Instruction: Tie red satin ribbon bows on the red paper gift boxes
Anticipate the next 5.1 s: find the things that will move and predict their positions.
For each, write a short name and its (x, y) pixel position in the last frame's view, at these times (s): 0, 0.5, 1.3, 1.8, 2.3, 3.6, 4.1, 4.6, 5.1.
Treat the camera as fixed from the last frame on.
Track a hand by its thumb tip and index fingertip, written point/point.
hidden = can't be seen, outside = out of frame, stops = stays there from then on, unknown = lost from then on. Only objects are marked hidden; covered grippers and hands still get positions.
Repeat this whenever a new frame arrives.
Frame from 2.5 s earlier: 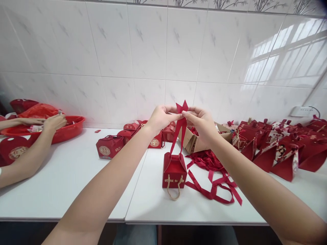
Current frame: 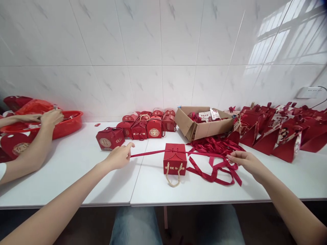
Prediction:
red satin ribbon: (175, 151) (175, 151) (177, 151) (183, 151) (184, 144) (174, 150) (179, 144) (178, 148) (176, 150)
left hand: (127, 158)/(134, 149) (169, 147)/(164, 152) (169, 150)/(162, 153) (183, 154)/(183, 148) (188, 149)/(184, 148) (170, 148)/(158, 155) (176, 138)/(177, 134) (176, 150)/(174, 151) (176, 153)/(176, 151)
right hand: (226, 156)/(231, 162) (190, 148)/(190, 148) (190, 150)/(194, 158) (188, 147)/(194, 156) (188, 146)/(182, 142) (179, 153)/(178, 155) (178, 150)/(183, 158) (180, 150)/(181, 145) (180, 152)/(175, 151)

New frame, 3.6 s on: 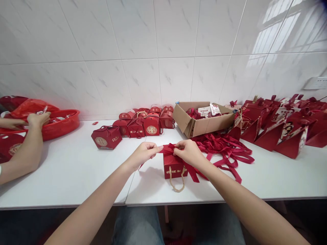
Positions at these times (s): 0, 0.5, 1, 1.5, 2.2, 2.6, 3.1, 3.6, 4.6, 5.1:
red satin ribbon: (169, 149) (174, 142) (174, 146) (172, 149) (175, 147) (173, 146) (176, 150) stops
left hand: (165, 147)/(152, 155) (171, 136)/(173, 132) (171, 149)/(170, 150) (172, 152)/(172, 150) (172, 149)/(174, 149) (168, 146)/(170, 144) (171, 150)/(174, 150) (170, 149)/(175, 149) (169, 148)/(173, 147) (166, 150)/(169, 151)
right hand: (175, 151)/(174, 154) (173, 149)/(179, 157) (175, 149)/(177, 143) (176, 151)/(171, 150) (177, 150)/(174, 151) (175, 148)/(174, 154) (180, 145)/(175, 153) (177, 146)/(176, 138) (177, 146)/(172, 143) (179, 146)/(177, 145)

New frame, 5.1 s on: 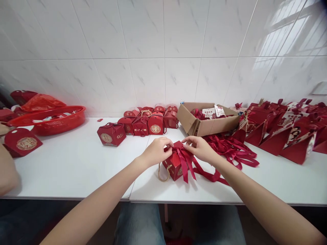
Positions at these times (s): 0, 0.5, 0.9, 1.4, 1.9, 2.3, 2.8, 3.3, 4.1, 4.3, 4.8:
red gift box with gold rope handle: (177, 163) (177, 162) (178, 161) (179, 161) (176, 153) (177, 152) (177, 154) (177, 157) (179, 157) stops
red satin ribbon: (179, 150) (179, 151) (179, 150) (179, 149) (177, 141) (177, 144) (178, 149) (178, 152) (178, 153) stops
left hand: (170, 149)/(174, 150) (177, 149)/(175, 152) (174, 146)/(168, 151) (178, 145)/(170, 151) (178, 139)/(175, 139) (176, 141)/(174, 140) (175, 142)/(166, 147) (177, 145)/(164, 148) (174, 143)/(167, 150) (174, 143)/(167, 149) (177, 147)/(163, 150)
right hand: (184, 146)/(181, 144) (183, 146)/(184, 151) (184, 145)/(191, 151) (184, 141)/(194, 148) (181, 137)/(179, 136) (184, 140)/(183, 140) (183, 142)/(186, 146) (185, 144)/(186, 147) (184, 146)/(184, 147) (183, 149)/(187, 149) (181, 143)/(189, 150)

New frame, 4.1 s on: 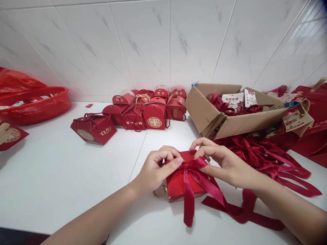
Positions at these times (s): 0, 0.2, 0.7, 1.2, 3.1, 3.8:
red gift box with gold rope handle: (187, 178) (187, 178) (187, 181) (186, 181) hidden outside
red satin ribbon: (186, 167) (185, 167) (188, 169) (188, 169) hidden outside
left hand: (180, 159)/(168, 171) (181, 159)/(168, 170) (187, 167)/(162, 171) (186, 165)/(163, 171) (166, 173)/(167, 172) (173, 167)/(176, 169)
right hand: (200, 168)/(199, 170) (199, 179)/(206, 178) (194, 161)/(208, 174) (194, 163)/(207, 173) unknown

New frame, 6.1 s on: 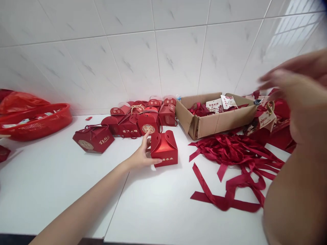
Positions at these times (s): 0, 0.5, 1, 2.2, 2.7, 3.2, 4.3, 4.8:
red gift box with gold lettering: (164, 149) (160, 146) (160, 147) (160, 150) (163, 154) (164, 156) (168, 162) (166, 164)
red satin ribbon: hidden (201, 145) hidden (201, 154) (190, 149) (189, 149) (192, 161) (188, 159)
left hand: (161, 159)/(151, 130) (158, 154)/(149, 131) (158, 155)/(150, 131) (158, 160)/(150, 132) (160, 166)/(152, 135) (161, 170)/(153, 136) (172, 147)/(177, 148) (161, 143)/(162, 144)

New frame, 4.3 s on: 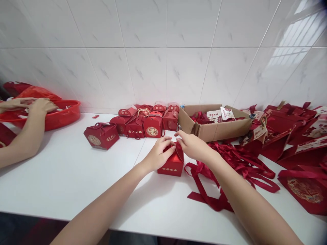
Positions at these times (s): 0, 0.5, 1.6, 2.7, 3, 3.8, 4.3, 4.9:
red satin ribbon: (192, 162) (188, 159) (167, 142) (166, 145) (164, 144) (164, 141) (171, 145) (163, 144)
left hand: (175, 148)/(178, 149) (166, 143)/(166, 144) (155, 141)/(155, 135) (158, 143)/(157, 137) (158, 143)/(159, 139) (119, 79)/(121, 84) unknown
right hand: (179, 139)/(174, 138) (171, 135)/(170, 145) (166, 139)/(170, 147) (168, 142)/(171, 150) (166, 144)/(167, 151) (191, 164)/(188, 145) (201, 147)/(214, 153) (225, 111)/(223, 125)

